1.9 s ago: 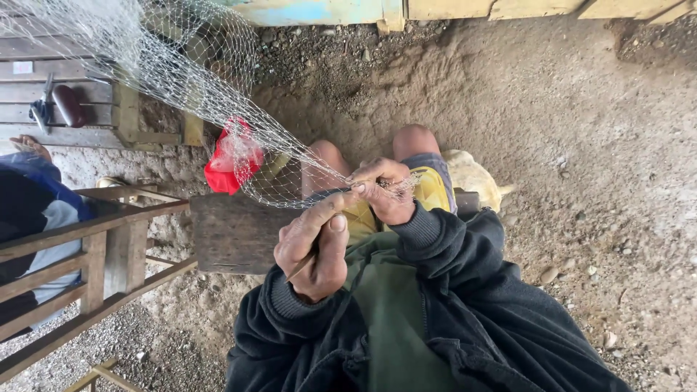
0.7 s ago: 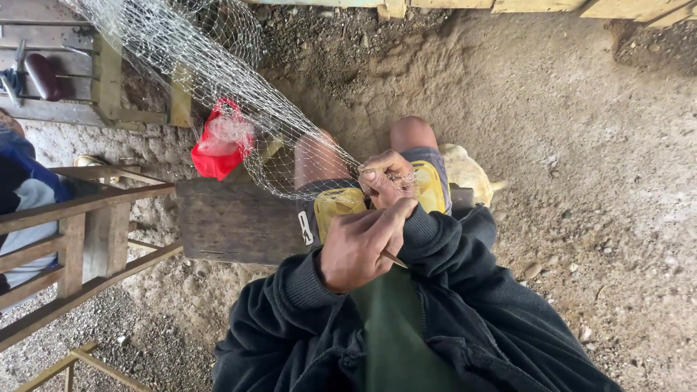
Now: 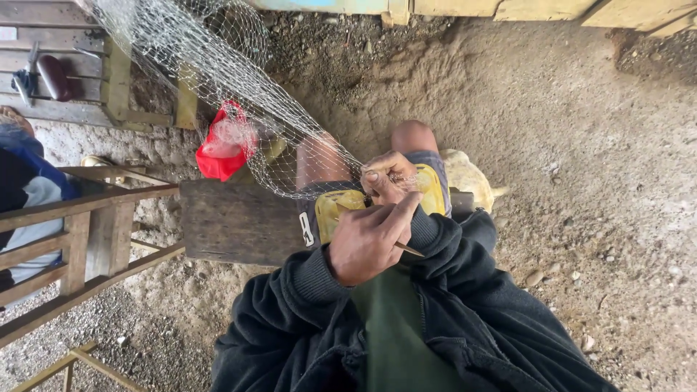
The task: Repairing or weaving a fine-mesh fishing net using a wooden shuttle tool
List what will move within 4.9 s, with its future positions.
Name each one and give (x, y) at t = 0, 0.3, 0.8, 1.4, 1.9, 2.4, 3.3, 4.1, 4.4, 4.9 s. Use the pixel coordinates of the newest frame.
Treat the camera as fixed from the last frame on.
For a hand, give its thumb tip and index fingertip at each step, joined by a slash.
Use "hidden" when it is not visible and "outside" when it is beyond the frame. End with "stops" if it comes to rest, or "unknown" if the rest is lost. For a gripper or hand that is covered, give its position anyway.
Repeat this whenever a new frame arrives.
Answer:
fine-mesh white fishing net: (240, 87) (244, 75) (253, 67) (255, 60) (237, 49) (229, 62) (234, 83) (243, 84) stops
slim wooden netting shuttle: (392, 242) (406, 225) (339, 184) (349, 161) (331, 160) (430, 247) (542, 285) (556, 306) (554, 309) (544, 293)
left hand: (401, 218)/(423, 193) (410, 205)/(435, 168) (358, 194)/(368, 161) (355, 160)/(358, 154) (367, 158)/(367, 142) (448, 261)/(455, 270) (575, 313)/(587, 322) (597, 351)/(613, 360) (600, 359)/(607, 364) (580, 326)/(598, 332)
right hand: (365, 170)/(366, 164) (391, 172)/(377, 158) (405, 138)/(387, 131) (405, 143)/(388, 135) (381, 142)/(366, 143) (371, 155)/(355, 150) (362, 172)/(360, 163) (362, 170)/(365, 167) (358, 166)/(362, 167) (359, 165)/(362, 163)

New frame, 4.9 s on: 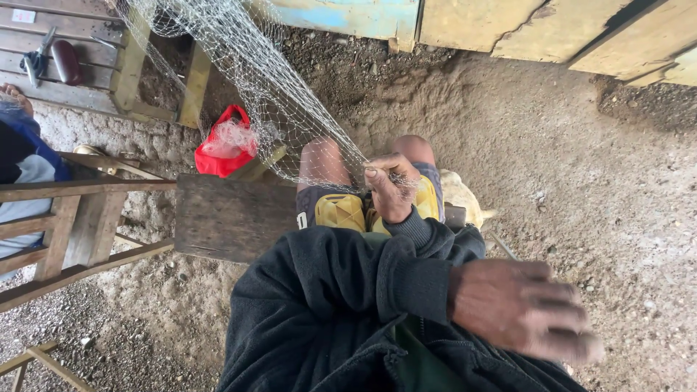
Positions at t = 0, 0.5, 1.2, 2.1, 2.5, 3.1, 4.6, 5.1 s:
fine-mesh white fishing net: (267, 82) (270, 86) (278, 84) (264, 64) (257, 70) (251, 84) (220, 102) (193, 122)
slim wooden netting shuttle: (539, 299) (478, 249) (339, 183) (344, 170) (443, 238) (514, 269) (237, 229) (207, 224)
left hand: (572, 333)/(589, 337) (518, 284)/(511, 282) (347, 180)/(353, 171) (374, 172)/(373, 154) (466, 262)/(465, 253) (546, 307)/(546, 301) (220, 202)/(227, 189) (201, 197)/(201, 197)
right hand: (368, 168)/(371, 167) (397, 161)/(376, 158) (405, 164)/(387, 156) (384, 157)/(365, 165) (378, 159)/(362, 163) (360, 181)/(362, 171) (299, 173)/(296, 175) (257, 173)/(256, 173)

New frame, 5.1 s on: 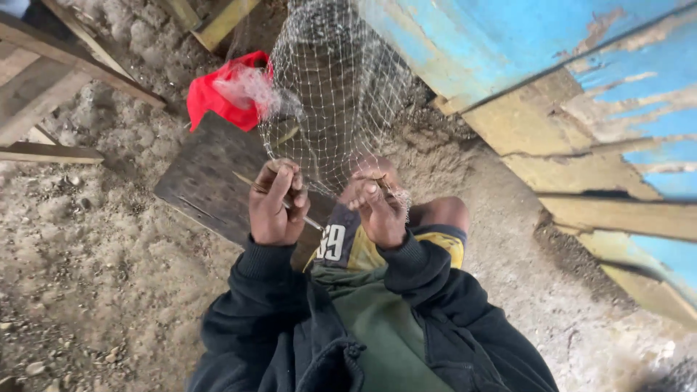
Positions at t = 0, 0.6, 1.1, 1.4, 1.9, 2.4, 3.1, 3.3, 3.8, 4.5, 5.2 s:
fine-mesh white fishing net: (332, 93) (270, 77) (242, 32) (267, 14) (288, 14) (339, 92) (365, 90) (374, 85) (379, 95) (339, 98) (338, 112)
slim wooden netting shuttle: (277, 200) (218, 193) (200, 170) (212, 144) (256, 148) (302, 194) (314, 196) (325, 197) (369, 193) (343, 202) (335, 212)
left hand: (285, 168)/(285, 169) (219, 160)/(223, 163) (205, 143)/(209, 145) (216, 115)/(224, 118) (253, 110)/(261, 111) (296, 163)/(304, 162) (309, 165)/(314, 160) (321, 172)/(327, 159) (397, 169)/(391, 154) (355, 173)/(358, 169) (344, 187)/(349, 183)
right hand: (371, 183)/(360, 177) (360, 109)/(344, 97) (275, 75)/(263, 74) (312, 36)/(306, 55) (416, 27)/(402, 38) (470, 144)/(452, 146) (464, 156)/(444, 162) (461, 154)/(440, 163) (441, 164)/(423, 174) (437, 148)/(420, 157) (380, 163)/(378, 158)

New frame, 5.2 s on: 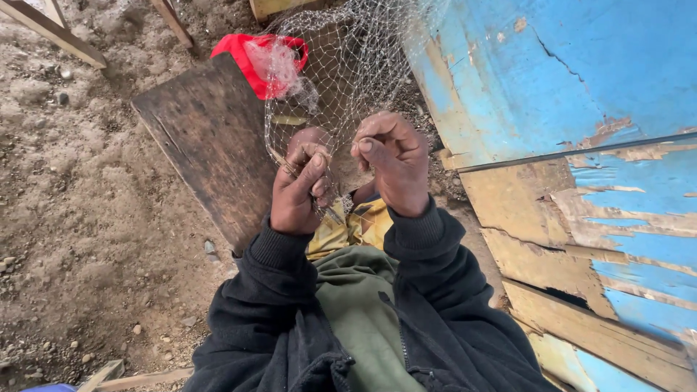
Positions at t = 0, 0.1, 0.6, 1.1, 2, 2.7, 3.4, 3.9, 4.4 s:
fine-mesh white fishing net: (343, 76) (343, 78) (341, 79) (348, 77) (336, 82) (326, 77) (349, 75) stops
slim wooden netting shuttle: (300, 180) (300, 178) (299, 175) (312, 169) (313, 172) (298, 176) (315, 153) stops
left hand: (320, 158)/(326, 157) (319, 158)/(325, 157) (309, 152)/(312, 152) (339, 155)/(347, 139) (347, 152)/(353, 152) (325, 158)/(330, 155) (344, 134)/(348, 133) (347, 134)/(351, 135) (348, 141)/(353, 142)
right hand: (363, 141)/(364, 138) (363, 146)/(365, 143) (367, 157)/(369, 155) (371, 155)/(370, 157) (378, 152)/(367, 150) (372, 120)/(357, 100) (388, 153)/(382, 157) (398, 156)/(388, 160) (392, 168)/(392, 165)

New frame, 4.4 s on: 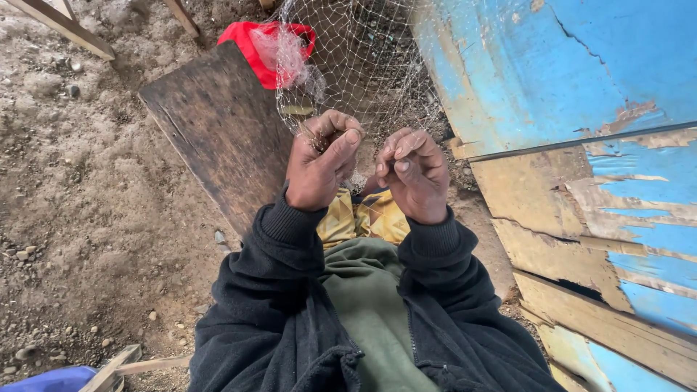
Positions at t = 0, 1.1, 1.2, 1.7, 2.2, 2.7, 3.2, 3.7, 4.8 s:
slim wooden netting shuttle: (321, 147) (323, 153) (324, 156) (345, 160) (340, 159) (341, 165) (338, 161) (346, 162) (337, 162)
left hand: (355, 131)/(360, 133) (357, 139)/(364, 125) (367, 153)/(371, 123) (387, 169)/(392, 145) (376, 151)/(379, 150) (377, 154)/(380, 156) (379, 148)/(382, 151) (391, 163)/(395, 150) (368, 147)/(370, 143)
right hand: (401, 159)/(401, 155) (399, 160)/(399, 157) (399, 161)/(399, 157) (392, 162)/(392, 162) (389, 162)/(394, 159) (398, 154)/(393, 149) (395, 144)/(392, 144) (393, 158)/(393, 159) (399, 133)/(390, 121)

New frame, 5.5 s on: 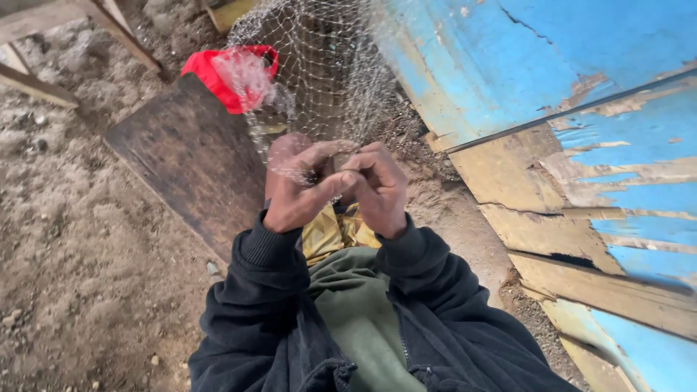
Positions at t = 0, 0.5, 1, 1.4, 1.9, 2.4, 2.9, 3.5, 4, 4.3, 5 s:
fine-mesh white fishing net: (316, 76) (301, 57) (292, 89) (288, 84) (302, 83) (310, 82) (293, 87) (293, 102) (300, 105) (282, 108) (287, 105)
slim wooden netting shuttle: (311, 177) (296, 179) (288, 183) (281, 181) (288, 173) (306, 182) (289, 179) (281, 173) (296, 178) (290, 185) (277, 178)
left hand: (356, 181)/(351, 148) (323, 159)/(321, 157) (324, 168)/(326, 170) (314, 163)/(314, 166) (323, 161)/(328, 140) (335, 159)/(336, 158) (316, 157)/(319, 159) (317, 157)/(320, 156) (327, 157)/(328, 159) (320, 165)/(321, 166) (309, 157)/(314, 158)
right hand: (348, 168)/(348, 168) (334, 168)/(336, 171) (357, 137)/(342, 132) (342, 152)/(340, 153) (353, 171)/(351, 171) (346, 169)/(348, 172) (352, 137)/(333, 125) (338, 164)/(339, 166) (339, 169)/(341, 168) (344, 164)/(336, 162) (336, 166)/(335, 166)

